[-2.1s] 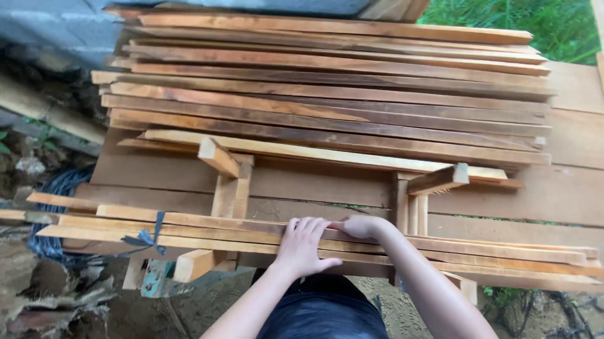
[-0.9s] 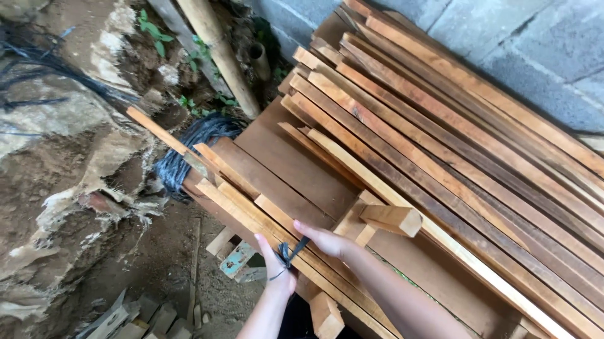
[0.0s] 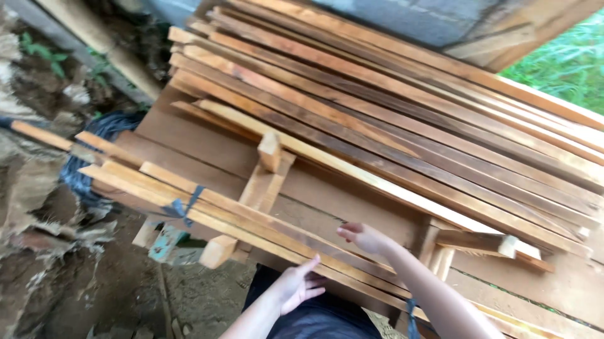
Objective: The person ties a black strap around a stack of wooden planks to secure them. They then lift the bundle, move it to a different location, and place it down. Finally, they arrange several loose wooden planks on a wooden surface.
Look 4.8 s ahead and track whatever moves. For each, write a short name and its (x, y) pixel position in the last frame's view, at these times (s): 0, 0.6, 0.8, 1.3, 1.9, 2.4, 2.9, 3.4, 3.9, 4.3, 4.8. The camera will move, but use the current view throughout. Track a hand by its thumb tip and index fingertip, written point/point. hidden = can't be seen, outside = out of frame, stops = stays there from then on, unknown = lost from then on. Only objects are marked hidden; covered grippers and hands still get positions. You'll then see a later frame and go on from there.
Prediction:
strapped bundle of wooden planks: (288, 252) (295, 249) (291, 250) (297, 244) (299, 241) (303, 235) (321, 252) (332, 265) (325, 260) (326, 259) (313, 250)
left hand: (315, 263)/(318, 266) (323, 254)/(329, 259) (315, 256)/(323, 264) (321, 252)/(314, 261) (309, 255)/(313, 251) (315, 250)/(315, 256) (428, 283)/(423, 268) (464, 303)/(432, 280) (459, 301)/(434, 276) (397, 322)/(413, 270) (335, 296)/(355, 260)
right hand: (337, 231)/(340, 231) (329, 235)/(328, 249) (325, 240)/(329, 249) (330, 229)/(347, 235) (324, 240)/(345, 232) (326, 227)/(344, 226) (395, 320)/(383, 316) (425, 314)/(399, 300) (432, 314)/(411, 303) (398, 322)/(389, 323) (361, 240)/(377, 253)

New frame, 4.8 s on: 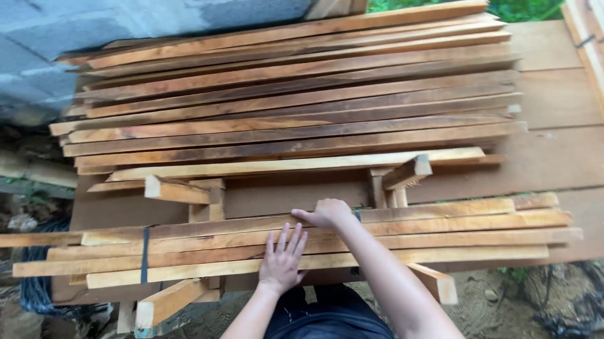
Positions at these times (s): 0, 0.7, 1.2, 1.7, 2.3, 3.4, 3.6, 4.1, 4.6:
strapped bundle of wooden planks: (260, 245) (253, 242) (249, 245) (229, 247) (220, 247) (249, 247) (245, 248) (252, 247) (250, 273)
left hand: (306, 274)/(303, 233) (307, 263)/(303, 226) (118, 292)/(131, 278) (117, 272)/(138, 269) (118, 269)/(135, 274) (258, 272)/(271, 270) (259, 273)/(267, 269) (267, 270)/(268, 264) (291, 309)/(297, 309)
right hand: (294, 212)/(322, 216) (288, 212)/(310, 218) (191, 245)/(193, 230) (123, 241)/(163, 227) (117, 249)/(151, 229) (278, 228)/(301, 218) (279, 232)/(303, 212) (275, 271)/(299, 228) (286, 290)/(298, 249)

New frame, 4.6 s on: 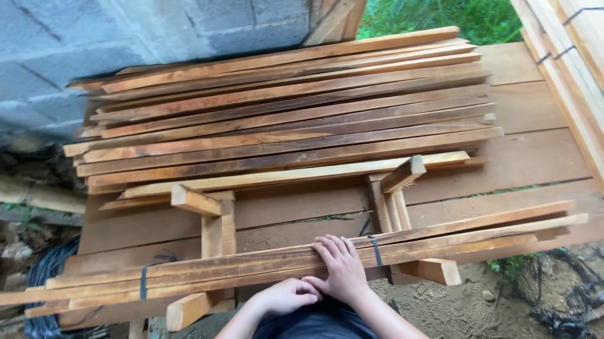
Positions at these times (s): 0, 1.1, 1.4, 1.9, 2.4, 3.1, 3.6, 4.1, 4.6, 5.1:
strapped bundle of wooden planks: (274, 266) (271, 264) (265, 267) (273, 274) (270, 264) (270, 269) (250, 272) (242, 267) (258, 268) (258, 268)
left hand: (314, 300)/(318, 300) (413, 228)/(396, 234) (408, 230)/(392, 233) (343, 280)/(331, 238) (311, 275)/(315, 244) (211, 280)/(195, 264) (124, 310)/(152, 289) (130, 305)/(160, 276) (150, 315)/(167, 300) (284, 286)/(289, 291)
right hand: (310, 279)/(319, 240) (404, 242)/(382, 242) (417, 246)/(385, 240) (351, 278)/(357, 253) (336, 280)/(337, 243) (242, 270)/(239, 249) (137, 284)/(162, 260) (136, 277)/(160, 260) (187, 246)/(194, 238) (290, 233)/(301, 236)

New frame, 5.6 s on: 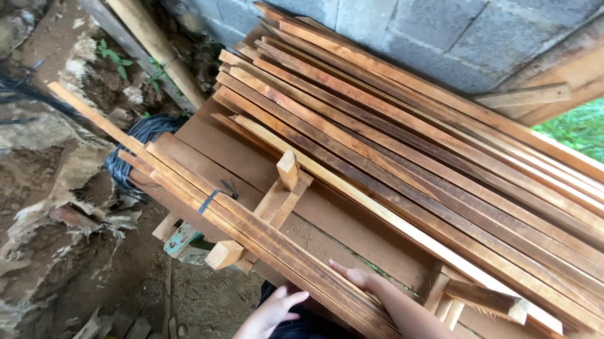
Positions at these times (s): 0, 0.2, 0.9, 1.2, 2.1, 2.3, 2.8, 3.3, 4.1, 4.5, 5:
strapped bundle of wooden planks: (297, 268) (296, 267) (303, 254) (304, 253) (300, 258) (309, 272) (311, 283) (317, 276) (307, 268) (306, 261) (316, 259)
left hand: (305, 293)/(297, 287) (310, 279)/(311, 286) (309, 276)/(310, 275) (293, 259)/(297, 257) (356, 319)/(353, 321) (418, 328)/(415, 302) (431, 337)/(404, 311) outside/(421, 304) (345, 331)/(369, 298) (361, 330)/(370, 301) (218, 208)/(187, 193)
right hand: (329, 262)/(342, 270) (328, 264)/(331, 278) (332, 262)/(348, 265) (332, 250)/(348, 261) (375, 338)/(359, 337) outside outside/(394, 327) outside/(375, 330) (357, 262)/(359, 276) (360, 264)/(356, 261) (248, 210)/(263, 196)

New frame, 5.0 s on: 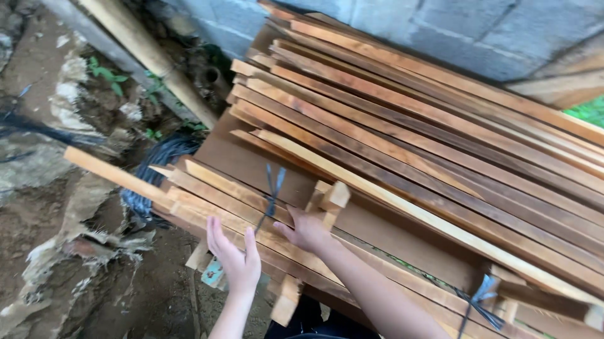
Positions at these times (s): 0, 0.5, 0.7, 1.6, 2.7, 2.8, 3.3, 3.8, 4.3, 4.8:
strapped bundle of wooden planks: (354, 273) (322, 254) (316, 254) (325, 269) (321, 278) (325, 273) (321, 274) (318, 275) (325, 271) (356, 299)
left hand: (249, 230)/(215, 216) (233, 219)/(203, 228) (231, 227)/(212, 242) (220, 248)/(228, 245) (295, 272)/(297, 281) (292, 272)/(296, 277) (292, 273)/(296, 281) (286, 278)/(292, 276) (292, 273)/(293, 270) (316, 306)/(314, 286)
right hand: (276, 225)/(287, 207) (250, 210)/(270, 213) (248, 210)/(265, 208) (286, 238)/(293, 213) (420, 299)/(416, 275) (437, 308)/(431, 277) (409, 318)/(417, 293) (406, 318)/(413, 292) (412, 314)/(419, 286) outside/(479, 312)

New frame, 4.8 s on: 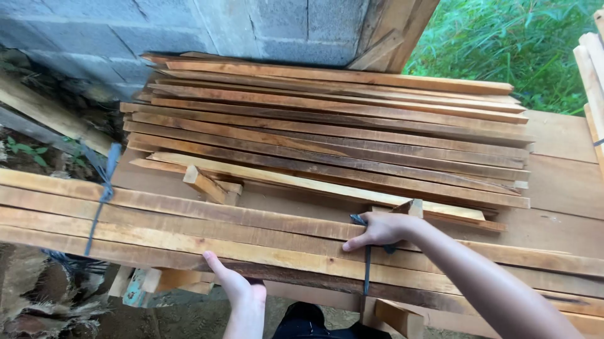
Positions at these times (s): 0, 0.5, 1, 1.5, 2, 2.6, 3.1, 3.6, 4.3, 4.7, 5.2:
strapped bundle of wooden planks: (245, 245) (355, 329) outside outside outside outside outside outside outside outside outside
left hand: (203, 257)/(219, 252) outside/(314, 305) outside outside outside outside outside outside outside outside outside
right hand: (346, 252)/(361, 228) outside/(512, 308) outside outside outside outside outside outside outside outside outside

